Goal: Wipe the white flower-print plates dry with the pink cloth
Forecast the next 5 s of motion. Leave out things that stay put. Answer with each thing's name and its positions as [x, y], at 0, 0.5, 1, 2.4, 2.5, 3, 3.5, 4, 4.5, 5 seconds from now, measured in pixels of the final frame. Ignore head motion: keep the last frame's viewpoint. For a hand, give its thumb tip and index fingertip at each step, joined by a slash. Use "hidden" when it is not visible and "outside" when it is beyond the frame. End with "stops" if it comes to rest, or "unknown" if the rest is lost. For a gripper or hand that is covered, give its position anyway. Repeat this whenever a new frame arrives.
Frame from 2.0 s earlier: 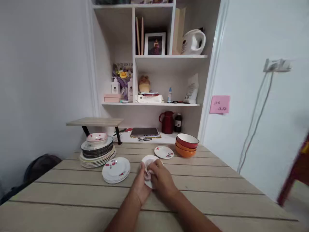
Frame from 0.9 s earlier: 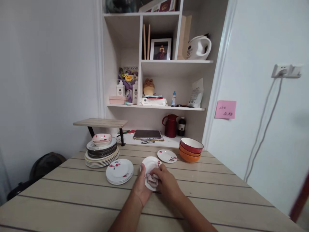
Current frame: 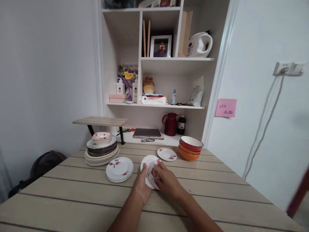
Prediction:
white flower-print plate: [152, 172] [150, 170] [158, 174] [158, 176] [158, 176] [145, 170] [159, 177] [142, 167] [157, 176] [151, 170]
pink cloth: [153, 175] [154, 175] [160, 167] [153, 171] [155, 168] [154, 173] [156, 168] [152, 175] [155, 165] [147, 177]
left hand: [148, 163]/[156, 164] [144, 162]/[154, 160] [145, 162]/[161, 162] [147, 162]/[162, 165] [147, 162]/[162, 164] [138, 162]/[146, 159] [149, 162]/[162, 165] [132, 161]/[141, 156] [148, 162]/[160, 161] [140, 161]/[152, 163]
right hand: [159, 180]/[154, 177] [159, 177]/[152, 170] [163, 170]/[158, 161] [156, 176]/[147, 166] [158, 172]/[152, 162] [160, 177]/[154, 166] [159, 171]/[154, 165] [159, 179]/[151, 172] [161, 171]/[154, 164] [153, 181]/[144, 175]

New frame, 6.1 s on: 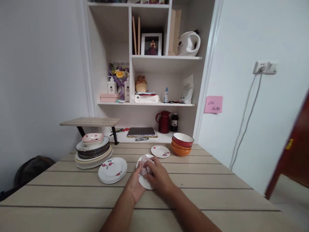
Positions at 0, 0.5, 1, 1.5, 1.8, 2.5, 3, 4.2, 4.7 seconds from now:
white flower-print plate: [148, 172] [140, 166] [147, 170] [144, 168] [150, 171] [143, 168] [155, 177] [142, 168] [152, 173]
pink cloth: [146, 169] [150, 169] [150, 163] [145, 174] [151, 162] [148, 174] [153, 163] [144, 176] [156, 164]
left hand: [144, 161]/[152, 162] [135, 160]/[142, 156] [144, 161]/[152, 161] [139, 160]/[148, 160] [143, 162]/[152, 160] [137, 161]/[145, 158] [146, 162]/[158, 163] [132, 161]/[142, 158] [146, 161]/[154, 159]
right hand: [148, 177]/[144, 168] [152, 176]/[149, 169] [153, 169]/[148, 162] [148, 180]/[141, 174] [153, 169]/[149, 162] [152, 182]/[145, 175] [155, 168]/[151, 158] [148, 185]/[140, 175] [156, 170]/[154, 163]

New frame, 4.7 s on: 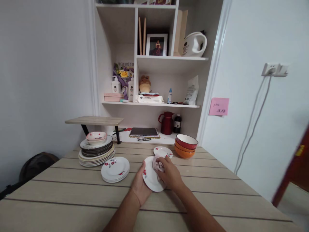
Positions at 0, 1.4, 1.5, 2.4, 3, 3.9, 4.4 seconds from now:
white flower-print plate: [154, 174] [148, 170] [143, 167] [151, 172] [154, 174] [145, 166] [152, 172]
pink cloth: [158, 165] [147, 176] [147, 176] [148, 176] [158, 165] [154, 165] [149, 176]
left hand: [148, 161]/[157, 160] [138, 160]/[149, 159] [134, 160]/[144, 157] [139, 160]/[152, 160] [145, 161]/[155, 160] [135, 158]/[145, 154] [146, 160]/[156, 163]
right hand: [158, 171]/[156, 164] [150, 184]/[142, 175] [149, 184]/[143, 176] [150, 182]/[144, 174] [161, 170]/[157, 164] [156, 172]/[152, 164] [150, 181]/[145, 174]

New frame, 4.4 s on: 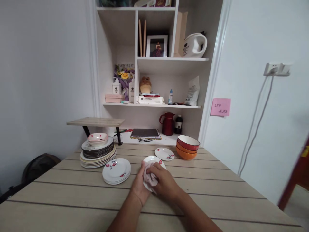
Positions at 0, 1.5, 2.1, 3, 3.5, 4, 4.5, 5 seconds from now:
white flower-print plate: [154, 173] [146, 168] [157, 177] [158, 177] [155, 172] [146, 167] [158, 176] [145, 167]
pink cloth: [151, 177] [155, 170] [153, 176] [159, 165] [152, 175] [159, 164] [152, 172] [153, 169]
left hand: [147, 161]/[157, 164] [138, 160]/[148, 156] [148, 162]/[162, 165] [151, 163]/[161, 163] [144, 160]/[159, 162] [135, 160]/[144, 155] [148, 162]/[160, 163] [135, 160]/[144, 155]
right hand: [152, 183]/[147, 176] [158, 175]/[154, 170] [153, 180]/[148, 175] [162, 169]/[157, 165] [152, 178]/[145, 174] [160, 169]/[157, 163] [154, 177]/[147, 170] [155, 176]/[151, 169]

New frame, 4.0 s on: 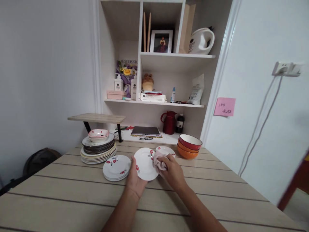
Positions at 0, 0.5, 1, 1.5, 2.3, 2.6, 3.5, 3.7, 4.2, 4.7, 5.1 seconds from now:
white flower-print plate: [146, 164] [159, 175] [145, 165] [159, 177] [159, 181] [152, 167] [160, 175] [149, 166] [157, 170] [154, 166] [144, 163]
pink cloth: [160, 162] [152, 170] [154, 167] [156, 162] [155, 165] [158, 163] [160, 158] [149, 168] [163, 157] [150, 169] [157, 163]
left hand: [135, 157]/[144, 153] [148, 159]/[161, 161] [135, 157]/[145, 153] [150, 160]/[162, 161] [150, 160]/[166, 162] [143, 156]/[154, 154] [151, 160]/[163, 158] [143, 157]/[152, 157] [146, 159]/[157, 156] [145, 159]/[156, 157] [135, 157]/[142, 151]
right hand: [161, 168]/[157, 161] [155, 175]/[148, 168] [155, 174]/[151, 166] [160, 170]/[152, 159] [158, 171]/[149, 165] [162, 169]/[153, 161] [165, 166]/[155, 158] [150, 174]/[143, 168] [168, 163]/[159, 155] [151, 171]/[145, 163] [159, 169]/[153, 161]

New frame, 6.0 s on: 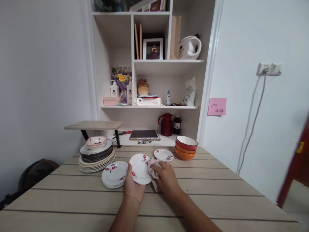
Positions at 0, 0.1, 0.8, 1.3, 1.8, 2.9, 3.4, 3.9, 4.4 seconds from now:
white flower-print plate: [141, 169] [142, 169] [142, 169] [154, 176] [144, 169] [154, 176] [143, 168] [152, 173] [143, 167]
pink cloth: [154, 171] [148, 175] [153, 169] [151, 165] [143, 170] [152, 166] [143, 174] [154, 162] [146, 167]
left hand: [133, 164]/[139, 158] [133, 164]/[141, 158] [131, 163]/[139, 157] [146, 164]/[156, 162] [133, 163]/[143, 160] [146, 164]/[155, 161] [132, 163]/[140, 159] [142, 163]/[151, 158] [130, 162]/[140, 155]
right hand: [156, 176]/[150, 169] [149, 182]/[143, 174] [157, 176]/[150, 166] [153, 174]/[147, 163] [144, 184]/[139, 175] [151, 173]/[149, 168] [145, 185]/[142, 180] [154, 169]/[151, 158] [149, 176]/[142, 165]

